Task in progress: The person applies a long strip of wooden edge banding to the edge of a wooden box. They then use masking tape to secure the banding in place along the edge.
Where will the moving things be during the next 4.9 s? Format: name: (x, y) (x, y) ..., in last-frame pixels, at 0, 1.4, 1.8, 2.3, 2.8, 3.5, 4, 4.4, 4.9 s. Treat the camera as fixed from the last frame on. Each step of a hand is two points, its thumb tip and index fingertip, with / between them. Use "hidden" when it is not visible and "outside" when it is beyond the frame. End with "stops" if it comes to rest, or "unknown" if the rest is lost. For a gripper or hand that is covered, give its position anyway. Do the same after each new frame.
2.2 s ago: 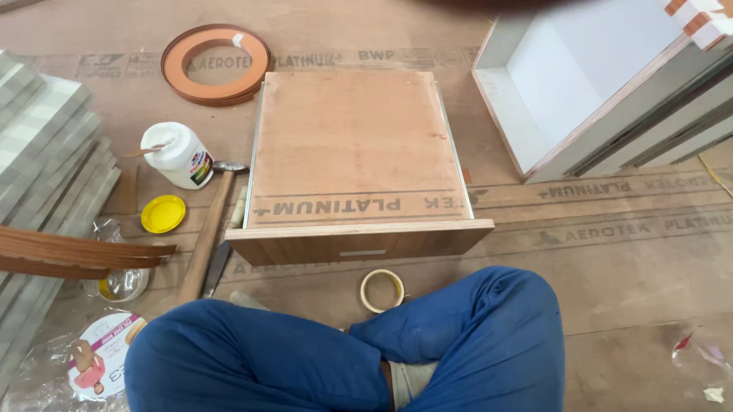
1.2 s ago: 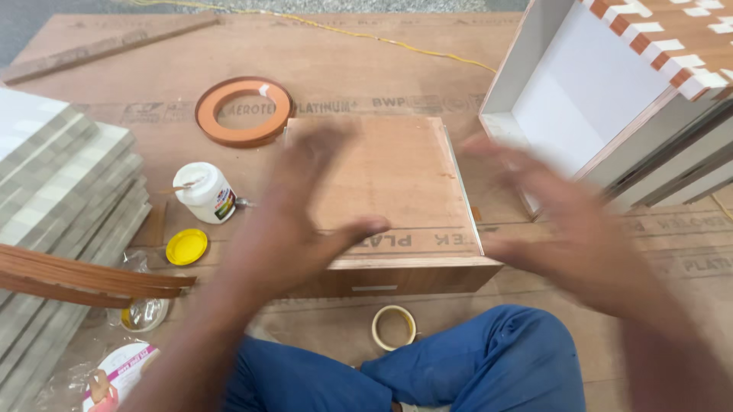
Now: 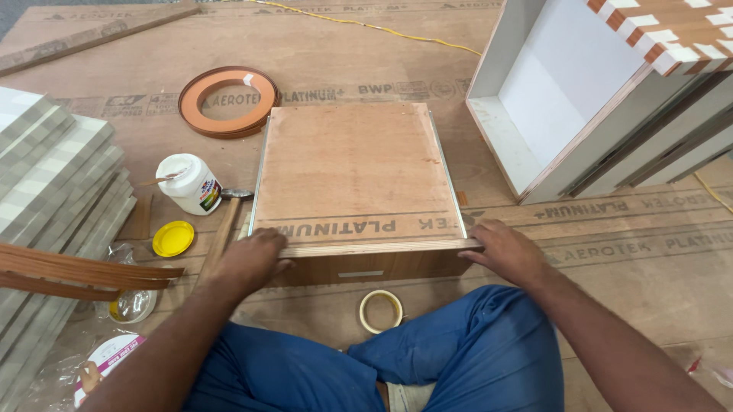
wooden drawer box: (355, 189) (330, 186) (336, 182) stops
long wood-grain edge banding strip: hidden hidden hidden hidden outside outside (468, 206) (519, 233) (549, 200)
left hand: (287, 266)/(276, 248) (256, 254)/(240, 238) (345, 255)/(336, 238) (258, 256)/(236, 217) (165, 271)/(151, 270) (230, 249)/(237, 227) (154, 317)/(127, 344) (219, 258)/(203, 266) (304, 235)/(312, 232)
right hand: (460, 258)/(474, 240) (435, 251)/(456, 238) (364, 257)/(367, 235) (421, 232)/(447, 202) (427, 272)/(450, 221) (346, 214)/(318, 208) (599, 158)/(572, 156) (656, 208)/(644, 207) (558, 207)/(559, 197)

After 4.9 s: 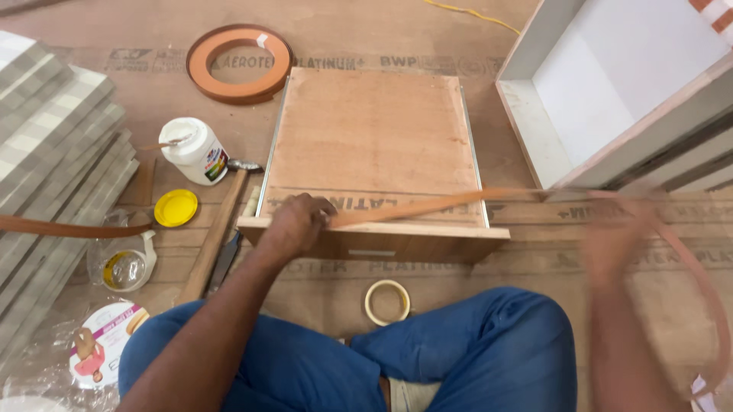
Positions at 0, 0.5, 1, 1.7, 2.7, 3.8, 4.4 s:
long wood-grain edge banding strip: (596, 195) (583, 226) (597, 246) (659, 238) (667, 232) (653, 243) (631, 242)
left hand: (322, 213)/(331, 210) (362, 199)/(353, 182) (342, 192)/(337, 207) (342, 221)/(340, 197) (348, 227)/(349, 214) (344, 226)/(344, 226) (345, 225)/(347, 223)
right hand: (601, 203)/(604, 191) (389, 228)/(387, 201) (418, 221)/(424, 215) (449, 236)/(446, 211) (506, 236)/(497, 209) (488, 236)/(468, 218) (419, 247)/(422, 228)

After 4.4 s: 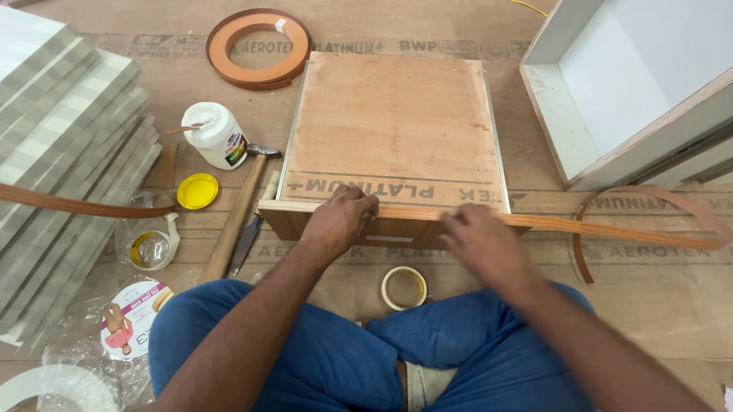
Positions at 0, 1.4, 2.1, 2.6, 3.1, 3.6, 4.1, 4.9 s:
long wood-grain edge banding strip: (676, 240) (677, 240) (695, 238) (692, 240) (685, 242) (672, 238) stops
thin blue blade: hidden (295, 169) (365, 223) (368, 227) (365, 223) (345, 233) (351, 234) (346, 241)
left hand: (369, 215)/(370, 213) (341, 172)/(330, 169) (374, 219)/(378, 212) (369, 218)/(379, 213) (371, 215)/(376, 207) (352, 230)/(344, 219) (358, 233)/(353, 219) (356, 236)/(351, 225)
right hand: (444, 239)/(448, 220) (390, 264)/(373, 209) (456, 259)/(456, 212) (482, 262)/(488, 212) (370, 256)/(389, 204) (381, 267)/(368, 206) (379, 269)/(368, 207) (375, 268)/(365, 209)

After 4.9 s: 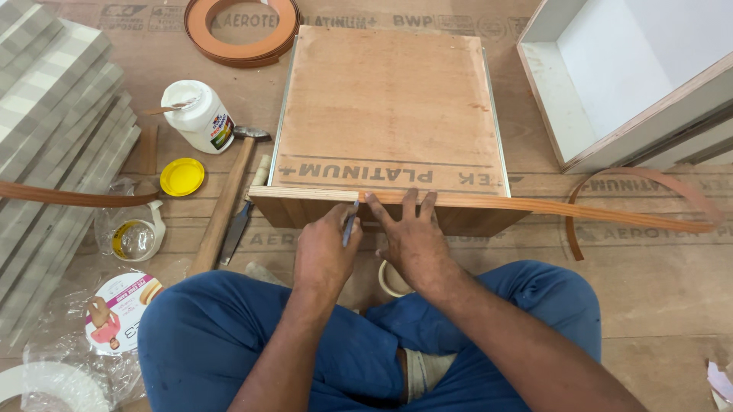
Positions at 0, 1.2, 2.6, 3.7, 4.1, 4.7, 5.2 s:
wooden drawer box: (389, 126) (389, 126) (414, 137) (407, 127) stops
long wood-grain edge banding strip: (670, 224) (580, 234) (708, 232) stops
thin blue blade: (349, 224) (251, 234) hidden hidden (276, 254) stops
left hand: (360, 219)/(355, 208) (231, 244)/(226, 237) (354, 204)/(349, 187) (377, 165)/(354, 135) (487, 126)/(474, 81) (354, 207)/(307, 170) (472, 224)/(473, 195)
right hand: (378, 252)/(368, 192) (401, 209)/(398, 189) (448, 214)/(464, 193) (489, 111)/(499, 110) (523, 89)/(489, 71) (516, 207)/(555, 174) (480, 194)/(494, 149)

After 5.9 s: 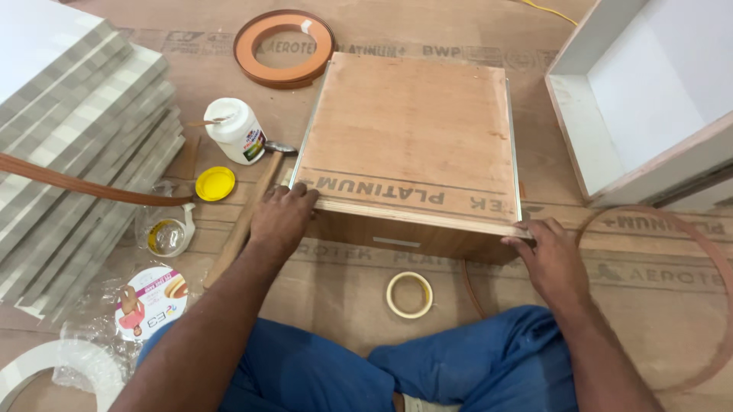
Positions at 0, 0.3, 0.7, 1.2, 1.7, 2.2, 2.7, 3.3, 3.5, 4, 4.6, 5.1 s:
wooden drawer box: (412, 151) (395, 141) (393, 141) (396, 140) (395, 140) (390, 136) (387, 140) (391, 138) (393, 138) (404, 143) stops
glue spreader stick: (204, 122) (204, 122) (202, 110) (212, 102) (199, 104) (200, 92) (185, 90) (187, 98) (205, 89) (345, 213) (367, 223) (358, 212)
left hand: (312, 216)/(310, 202) (289, 186)/(284, 168) (193, 107)/(186, 118) (203, 102)/(203, 108) (184, 111)/(189, 113) (189, 113)/(195, 114) (190, 119)/(189, 113) (187, 117)/(192, 120) (207, 117)/(210, 115) (345, 231)/(339, 216) (365, 254)/(357, 228) (344, 229)/(338, 210)
right hand: (502, 241)/(516, 225) (489, 229)/(497, 217) (533, 205)/(517, 205) (524, 211)/(509, 208) (471, 236)/(498, 201) (454, 232)/(465, 211) (453, 233)/(463, 215) stops

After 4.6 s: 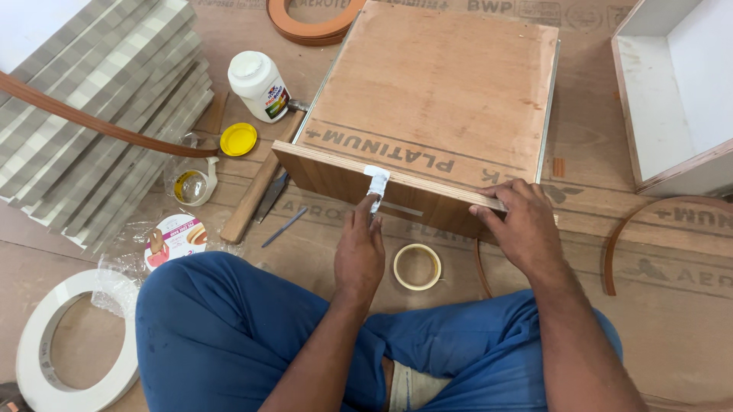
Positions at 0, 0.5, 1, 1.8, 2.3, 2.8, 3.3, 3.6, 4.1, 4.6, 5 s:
glue spreader stick: (377, 188) (363, 176) (400, 194) (417, 193) (377, 175) (406, 183) (441, 211) (381, 177) (469, 202) (445, 198) (511, 218)
left hand: (379, 220)/(374, 195) (359, 194)/(355, 176) (396, 227)/(394, 203) (416, 227)/(411, 201) (374, 205)/(369, 181) (395, 212)/(394, 191) (426, 250)/(426, 222) (377, 199)/(372, 181) (463, 236)/(458, 207) (443, 229)/(437, 205) (508, 253)/(499, 222)
right hand: (472, 210)/(487, 193) (475, 208)/(485, 192) (480, 206)/(488, 189) (492, 219)/(516, 185) (477, 217)/(508, 202) (505, 200)/(527, 187) (523, 193)/(535, 186) (528, 191)/(537, 184) (540, 186)/(547, 181) (559, 183)/(565, 178) (585, 179)/(583, 177)

